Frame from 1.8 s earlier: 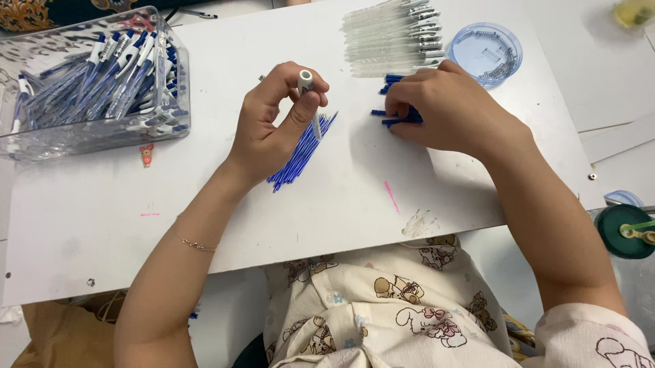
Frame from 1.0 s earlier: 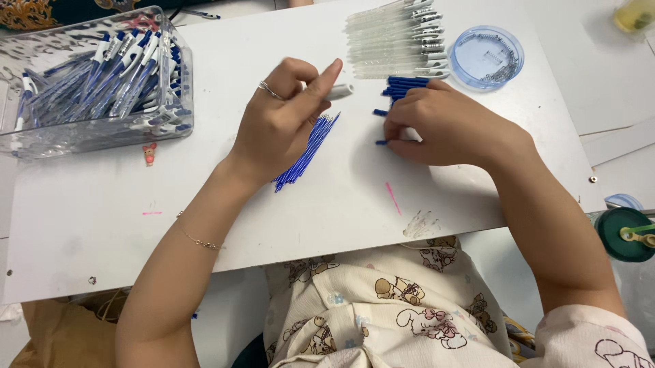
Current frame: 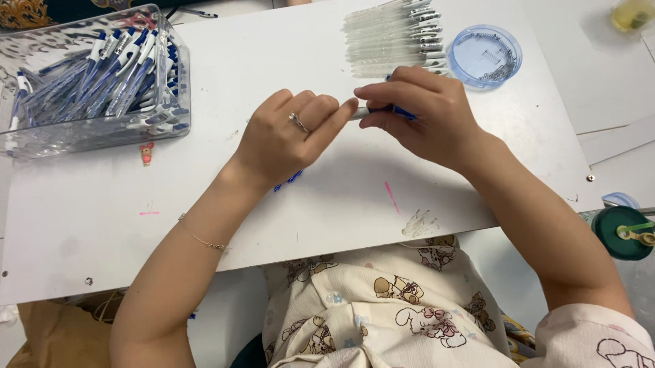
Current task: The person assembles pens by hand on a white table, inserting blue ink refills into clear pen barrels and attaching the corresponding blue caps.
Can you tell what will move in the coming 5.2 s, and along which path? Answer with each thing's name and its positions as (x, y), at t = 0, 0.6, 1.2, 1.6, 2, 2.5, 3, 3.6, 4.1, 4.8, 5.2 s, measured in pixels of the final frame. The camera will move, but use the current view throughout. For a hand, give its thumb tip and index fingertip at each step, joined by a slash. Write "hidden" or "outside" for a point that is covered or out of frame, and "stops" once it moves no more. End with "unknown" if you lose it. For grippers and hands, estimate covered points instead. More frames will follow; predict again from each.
clear pen barrel with white clip: (310, 114) (297, 106) (302, 110) (305, 111) (305, 110) (306, 113) hidden hidden hidden hidden hidden
left hand: (344, 101)/(344, 105) (327, 92)/(344, 93) (332, 99)/(337, 89) (332, 101)/(335, 89) (331, 101)/(336, 92) (332, 99)/(343, 93) unknown
right hand: (361, 116)/(363, 95) (377, 94)/(372, 102) (373, 97)/(375, 101) (381, 96)/(372, 103) (382, 96)/(378, 100) (378, 101)/(375, 103) (424, 45)/(423, 54) (490, 61)/(480, 55) (427, 57)/(416, 46) (348, 108)/(337, 106) (343, 112)/(340, 113)

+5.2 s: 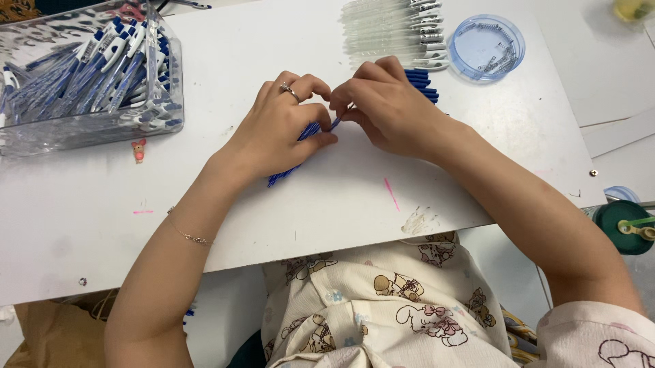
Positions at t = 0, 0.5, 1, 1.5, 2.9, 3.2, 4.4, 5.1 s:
blue ink refill: (326, 133) (325, 112) (327, 109) (328, 105) (325, 102) hidden hidden hidden
small metal spring: (343, 112) (338, 86) (340, 85) (340, 81) hidden hidden hidden hidden
clear pen barrel with white clip: (399, 66) (399, 66) (399, 66) (398, 62) (337, 79) (314, 94) (299, 114) (297, 102)
blue pen cap: (403, 118) (403, 118) (403, 118) (403, 118) hidden (401, 124) (366, 107) (371, 90)
left hand: (333, 139)/(324, 131) (331, 116)/(323, 120) (332, 114)/(325, 117) (331, 112)/(327, 117) (334, 107)/(341, 83) (305, 83)/(314, 72) (324, 109)/(343, 83) (322, 84)/(331, 85)
right hand: (342, 107)/(339, 108) (443, 66)/(440, 60) (435, 76)/(440, 68) (437, 62)/(437, 66) (376, 122)/(374, 124) (396, 126)/(391, 123) (368, 101)/(366, 98) (373, 87)/(375, 86)

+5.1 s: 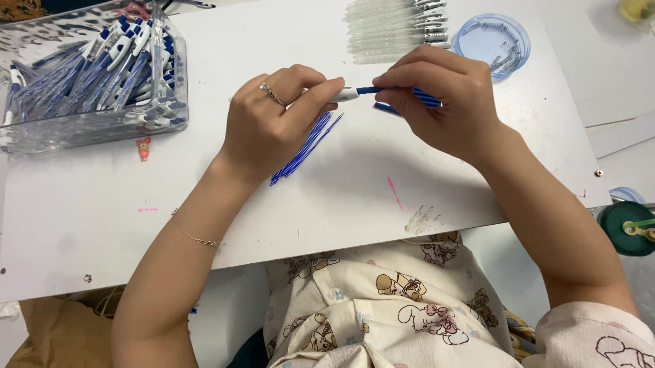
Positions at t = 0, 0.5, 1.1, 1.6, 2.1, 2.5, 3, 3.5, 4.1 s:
blue pen cap: (376, 89) (371, 107) hidden hidden hidden hidden hidden hidden hidden
small metal spring: hidden hidden hidden hidden hidden hidden (486, 28) (361, 112) (353, 121)
left hand: (327, 82)/(336, 84) (342, 107)/(342, 93) (105, 50)/(86, 41) (299, 118)/(305, 116) (317, 151)/(313, 136) (321, 154)/(312, 137) (324, 153)/(313, 138) (324, 155)/(314, 139) (329, 158)/(320, 137)
right hand: (378, 86)/(379, 85) (370, 100)/(374, 100) (400, 62)/(399, 71) (485, 53)/(485, 36) (522, 59)/(491, 58) (517, 62)/(489, 61) (494, 30)/(491, 31) (368, 105)/(365, 111) (359, 117)/(356, 116)

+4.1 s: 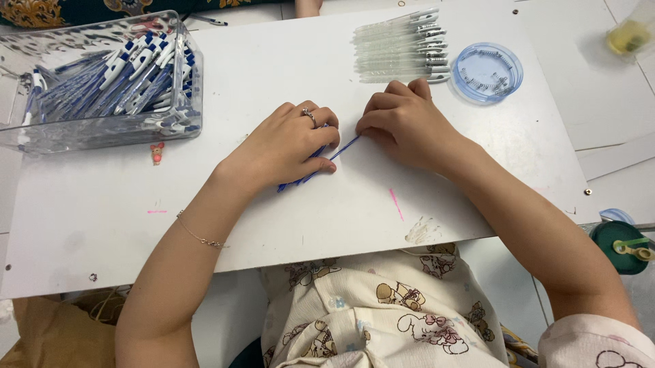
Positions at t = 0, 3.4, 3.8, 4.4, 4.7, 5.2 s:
blue ink refill: (334, 156) hidden hidden hidden hidden (393, 76)
clear pen barrel with white clip: (404, 79) (403, 81) (402, 85) (397, 85) (401, 69) (458, 24)
right hand: (365, 132)/(363, 131) (430, 83)/(428, 81) (429, 84)/(428, 86) (424, 90)/(420, 90) (432, 69)/(435, 64) (443, 32)/(430, 30)

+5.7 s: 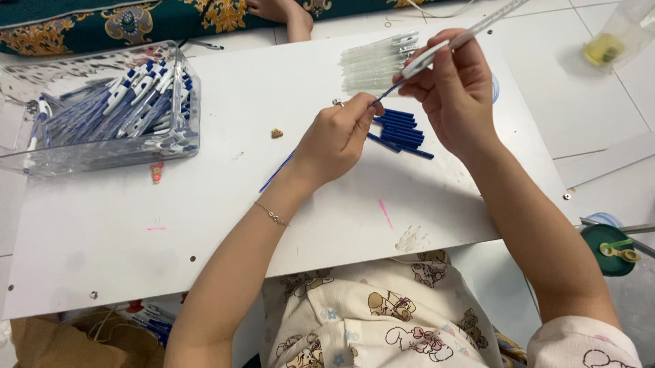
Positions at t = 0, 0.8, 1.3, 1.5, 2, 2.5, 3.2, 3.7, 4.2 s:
blue ink refill: (384, 95) (371, 95) (362, 96) hidden hidden hidden hidden hidden hidden
clear pen barrel with white clip: (464, 37) (396, 79) (384, 75) (357, 68) (332, 69) (329, 85) (330, 92) (328, 93) (332, 98)
blue pen cap: hidden hidden hidden hidden (378, 125) (386, 94) (391, 80) (392, 88) (396, 96)
left hand: (369, 111)/(377, 114) (375, 121)/(380, 97) (338, 107)/(382, 73) (353, 87)/(354, 67) (338, 78)/(334, 72) (344, 79)/(339, 77) (352, 93)/(367, 76) (340, 81)/(367, 76) (354, 87)/(364, 77)
right hand: (443, 49)/(433, 46) (381, 96)/(373, 100) (397, 82)/(390, 105) (384, 125)/(378, 121) (373, 129)/(369, 128) (387, 93)/(382, 94) (406, 75)/(398, 75) (404, 77)/(395, 80) (383, 103)/(393, 73)

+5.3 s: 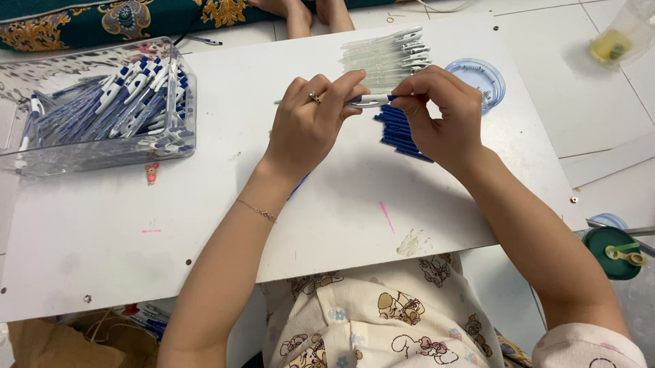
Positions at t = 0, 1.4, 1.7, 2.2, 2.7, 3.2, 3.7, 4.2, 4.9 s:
blue ink refill: hidden (312, 168) (316, 168) (326, 143) (341, 123) (354, 113) (355, 130) (361, 110) (370, 80)
small metal spring: hidden hidden hidden hidden hidden (381, 102) (379, 116) (384, 91) (391, 57)
left hand: (356, 91)/(358, 76) (320, 162)/(311, 163) (319, 152)/(314, 156) (329, 135)/(323, 140) (368, 110)/(369, 112) (373, 104)/(388, 119) (376, 130)/(364, 148) (370, 132)/(373, 151) (355, 108)/(354, 126)
right hand: (399, 88)/(402, 98) (469, 92)/(461, 88) (471, 89)/(465, 89) (478, 86)/(478, 100) (422, 70)/(426, 80) (388, 99)/(382, 95) (390, 101)/(381, 110) (381, 112)/(367, 124) (422, 98)/(418, 92)

